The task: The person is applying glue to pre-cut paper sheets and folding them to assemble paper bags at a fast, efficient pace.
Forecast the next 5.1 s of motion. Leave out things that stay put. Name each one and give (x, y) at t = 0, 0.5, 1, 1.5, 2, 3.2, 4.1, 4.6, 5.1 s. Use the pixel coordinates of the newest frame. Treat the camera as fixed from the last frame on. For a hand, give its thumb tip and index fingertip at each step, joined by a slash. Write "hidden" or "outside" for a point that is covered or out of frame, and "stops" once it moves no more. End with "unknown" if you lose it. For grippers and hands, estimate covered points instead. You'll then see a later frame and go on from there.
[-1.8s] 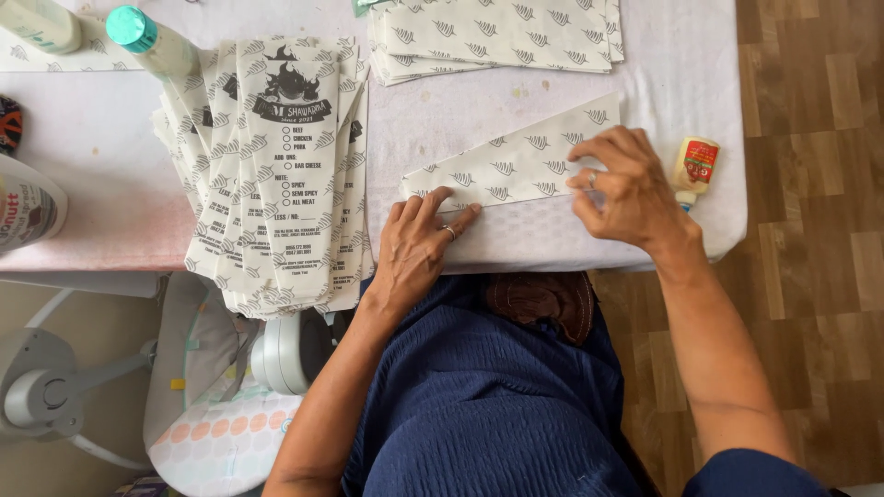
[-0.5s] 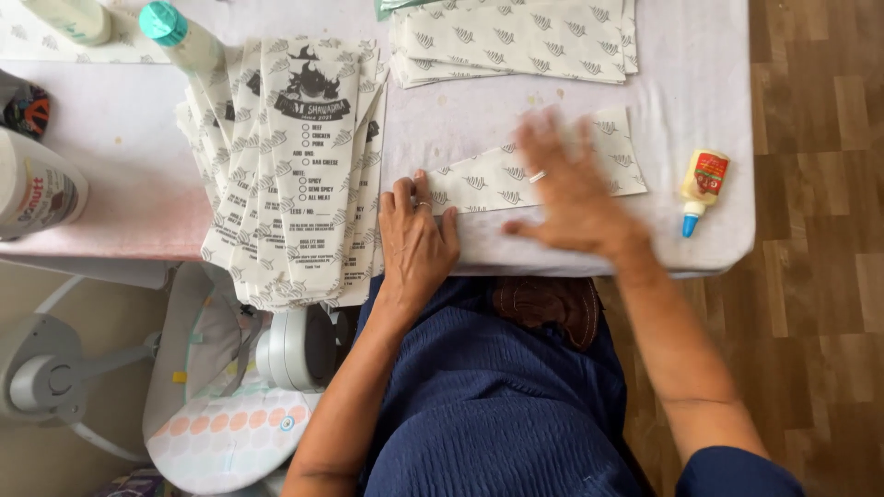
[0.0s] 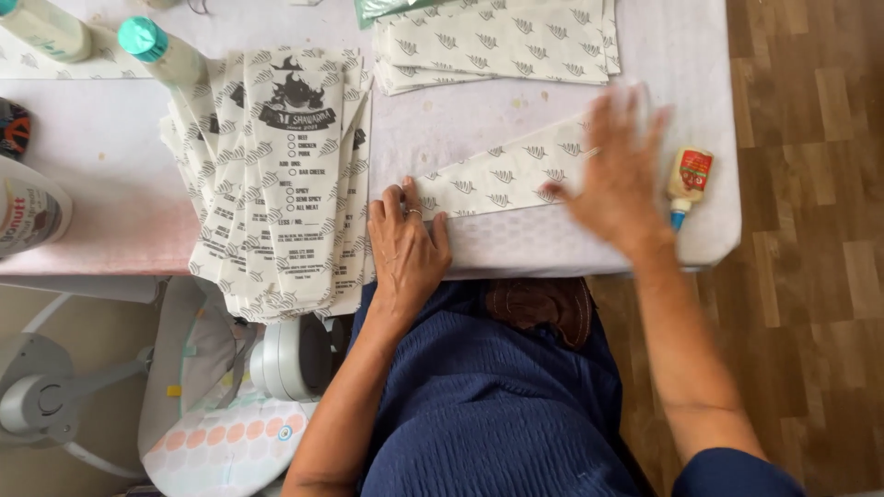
small glue bottle with blue tip: (688, 179) (688, 179) (688, 179) (688, 179) (704, 172) (666, 172) (652, 164) (692, 174) (692, 174)
leaf-printed tapered paper bag: (514, 171) (522, 167) (467, 208) (279, 171) stops
leaf-printed tapered paper bag: (500, 39) (500, 39) (503, 38) (507, 168) (532, 166) (526, 162) (518, 169) stops
left hand: (441, 217)/(408, 181) (467, 213)/(476, 164) (421, 230)/(408, 198) (346, 184)/(364, 157) (476, 212)/(474, 198) (460, 182)/(453, 192) (458, 198)/(458, 203) (469, 212)/(469, 210) (466, 212)/(464, 213)
right hand: (534, 187)/(598, 95) (586, 222)/(648, 165) (555, 92)/(549, 46) (592, 173)/(584, 154) (698, 167)/(719, 161) (658, 169)/(687, 169) (671, 138)/(693, 121) (595, 201)/(590, 203) (597, 200)/(593, 204)

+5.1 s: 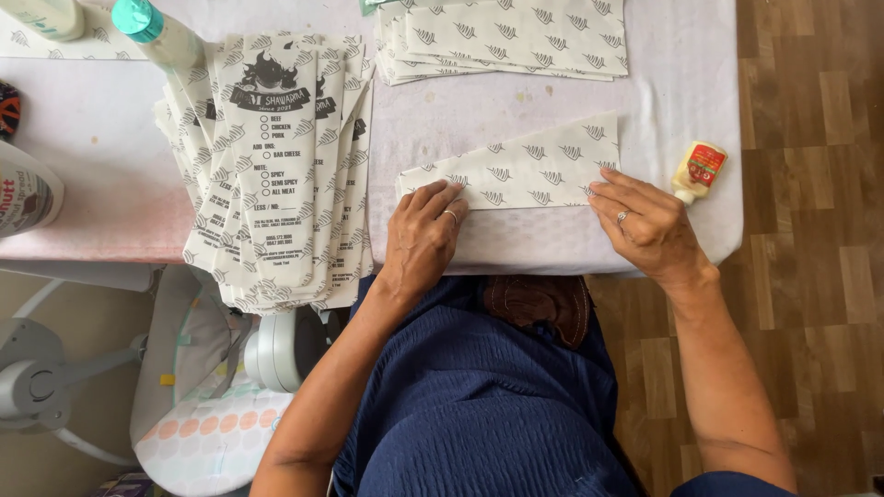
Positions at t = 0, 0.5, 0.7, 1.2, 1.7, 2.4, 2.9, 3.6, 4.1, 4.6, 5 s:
small glue bottle with blue tip: (698, 174) (698, 174) (698, 174) (698, 174) (698, 174) (698, 174) (698, 174) (698, 174) (689, 181) (563, 176) (697, 171)
leaf-printed tapered paper bag: (514, 171) (513, 172) (513, 173) (515, 174) (510, 175) (512, 191) (504, 239) (259, 164) stops
leaf-printed tapered paper bag: (519, 30) (519, 30) (519, 30) (519, 30) (519, 30) (519, 30) (519, 30) (506, 139) (518, 150) (521, 150) (532, 147)
left hand: (464, 208)/(462, 209) (473, 229)/(476, 207) (444, 221)/(452, 202) (524, 164)/(523, 138) (418, 207)/(392, 174) (489, 223)/(473, 164) (474, 259)/(514, 227) (302, 161)/(299, 142) (461, 189)/(463, 175) (449, 170)/(448, 166) (449, 162)/(447, 164)
right hand: (596, 199)/(592, 203) (586, 203)/(577, 153) (590, 202)/(583, 116) (586, 204)/(583, 113) (588, 208)/(593, 104) (538, 237)/(597, 148) (609, 189)/(636, 135) (583, 166)/(550, 151) (675, 180)/(713, 153) (543, 180)/(566, 168) (685, 163)/(716, 170)

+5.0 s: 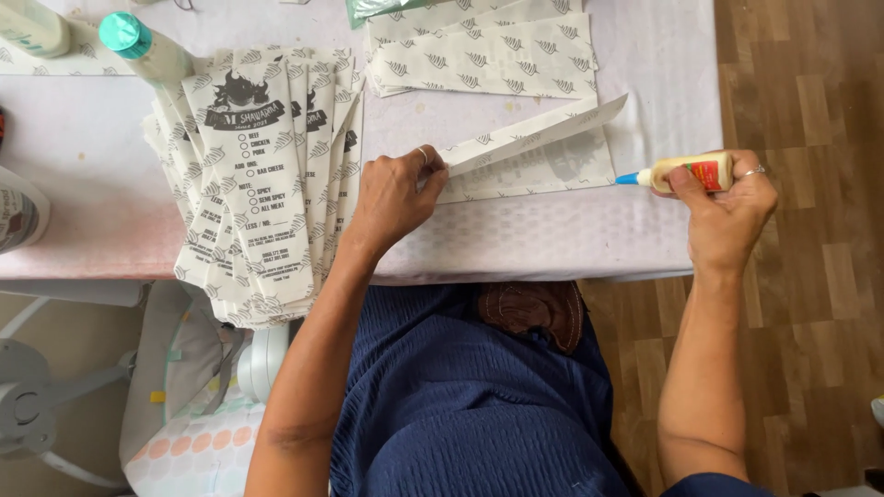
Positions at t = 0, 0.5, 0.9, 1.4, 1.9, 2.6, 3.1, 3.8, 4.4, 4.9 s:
small glue bottle with blue tip: (684, 175) (616, 177) (467, 187) (644, 162) (666, 172) stops
leaf-printed tapered paper bag: (522, 153) (514, 150) (513, 145) (507, 157) (505, 158) (497, 159) (499, 159) (503, 184) (304, 152) (270, 176)
leaf-printed tapered paper bag: (490, 59) (490, 59) (490, 59) (490, 59) (490, 59) (490, 59) (490, 59) (486, 58) (504, 140) (516, 169)
left hand: (441, 170)/(439, 172) (435, 166)/(435, 173) (426, 160)/(430, 160) (443, 200)/(446, 192) (445, 201)/(452, 196) (443, 220)/(447, 196) (534, 197)/(492, 136) (529, 284)/(513, 191) (275, 184)/(229, 155) (461, 212)/(456, 183)
right hand: (672, 166)/(702, 173) (604, 170)/(634, 175) (461, 187)/(478, 178) (644, 139)/(680, 121) (581, 181)/(571, 187) (513, 182)/(521, 118) (522, 188)/(530, 115) (529, 106)/(535, 60) (561, 155)/(555, 162) (655, 178)/(674, 158)

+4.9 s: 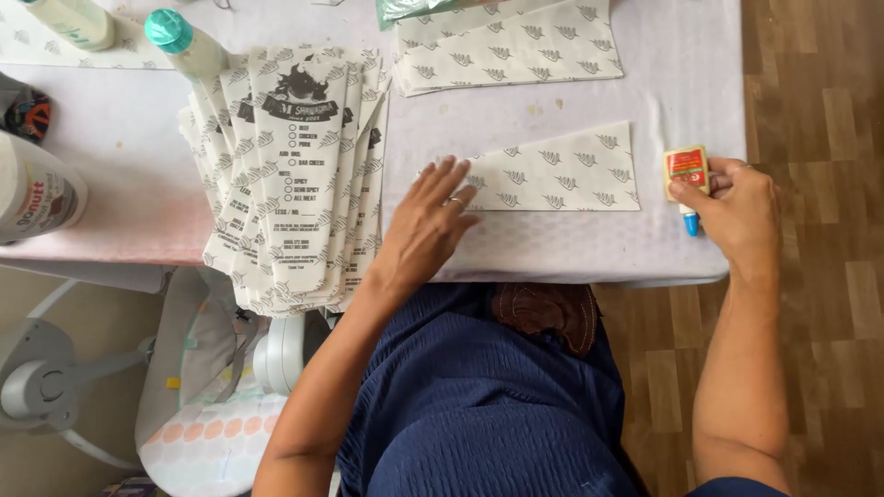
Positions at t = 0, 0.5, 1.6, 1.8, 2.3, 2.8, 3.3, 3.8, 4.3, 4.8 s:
small glue bottle with blue tip: (687, 181) (601, 201) (617, 201) (531, 201) (557, 182) (674, 191) stops
leaf-printed tapered paper bag: (536, 174) (536, 173) (543, 166) (542, 163) (533, 174) (530, 176) (526, 177) (526, 175) (521, 182) (522, 201)
left hand: (480, 214)/(477, 185) (472, 181)/(466, 183) (463, 174)/(463, 171) (464, 174)/(462, 171) (471, 201)/(472, 185) (477, 211)/(480, 207) (451, 234)/(450, 213) (536, 185)/(535, 149) (509, 222)/(443, 163) (520, 277)/(504, 211)
right hand: (675, 187)/(694, 168) (590, 204)/(615, 189) (616, 199)/(640, 196) (525, 202)/(545, 196) (566, 175)/(585, 169) (610, 196)/(609, 201) (570, 185)/(568, 176) (533, 207)/(541, 143) (530, 229)/(566, 132) (600, 169)/(646, 128)

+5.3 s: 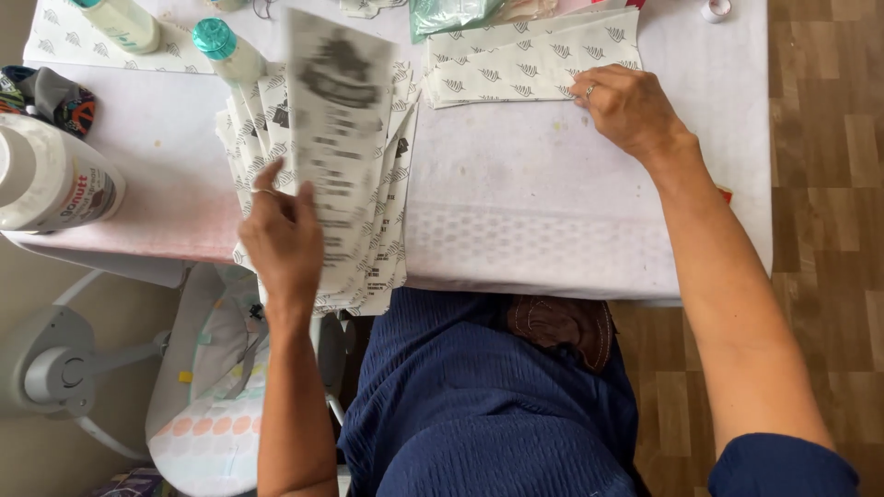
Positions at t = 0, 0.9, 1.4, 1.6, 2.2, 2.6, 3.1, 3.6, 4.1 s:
small glue bottle with blue tip: (724, 197) (705, 216) (608, 205) (611, 200) (708, 187) (542, 207) (644, 185) (718, 197) (718, 197)
leaf-printed tapered paper bag: (336, 145) (313, 172) stops
leaf-printed tapered paper bag: (539, 66) (568, 176) (557, 180) (563, 174) (564, 168) (558, 163) (550, 178) (542, 179) (541, 179)
left hand: (305, 186)/(278, 164) (512, 225)/(514, 200) (486, 186)/(479, 191) (482, 189)/(477, 190) (479, 182)/(477, 184) (472, 175)/(472, 179) (491, 205)/(487, 209) (482, 206)/(481, 210) (482, 207)/(483, 210)
right hand: (587, 96)/(581, 93) (689, 217)/(703, 205) (582, 213)/(605, 192) (576, 205)/(602, 189) (691, 184)/(721, 181) (526, 212)/(547, 198) (646, 173)/(685, 155) (618, 210)/(608, 212) (612, 207)/(612, 210)

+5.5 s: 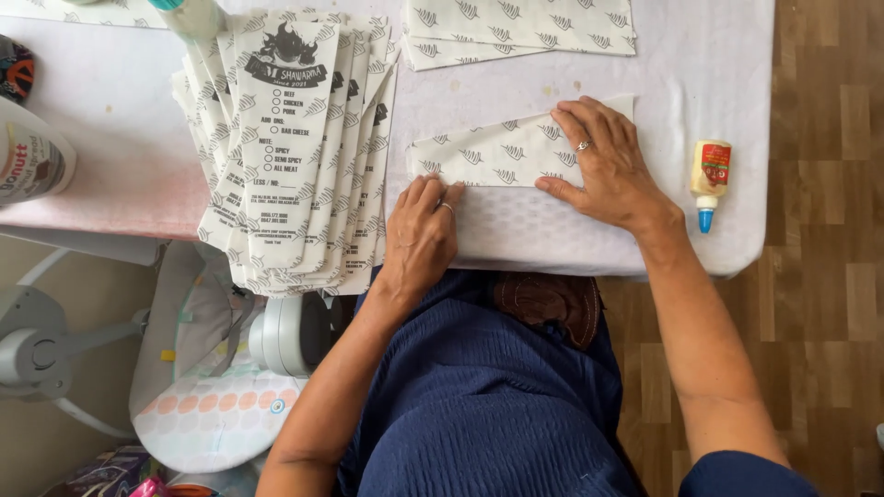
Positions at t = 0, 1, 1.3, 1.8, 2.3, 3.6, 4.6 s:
small glue bottle with blue tip: (709, 177) (709, 177) (709, 177) (709, 177) (709, 177) (584, 175) (638, 168)
leaf-printed tapered paper bag: (528, 150) (529, 149) (527, 146) (527, 149) (522, 204) (283, 145) (283, 145)
leaf-printed tapered paper bag: (525, 19) (525, 19) (525, 19) (525, 19) (524, 3) (546, 147) (544, 139)
left hand: (444, 201)/(457, 187) (436, 178)/(407, 148) (435, 170)/(404, 139) (450, 205)/(513, 162) (457, 232)/(474, 202) (465, 167)/(463, 167) (459, 158)/(455, 158)
right hand: (539, 183)/(552, 113) (479, 230)/(498, 135) (592, 137)/(652, 80) (621, 169)/(675, 125) (598, 41)/(582, 43) (571, 179)/(595, 160) (622, 165)/(651, 158)

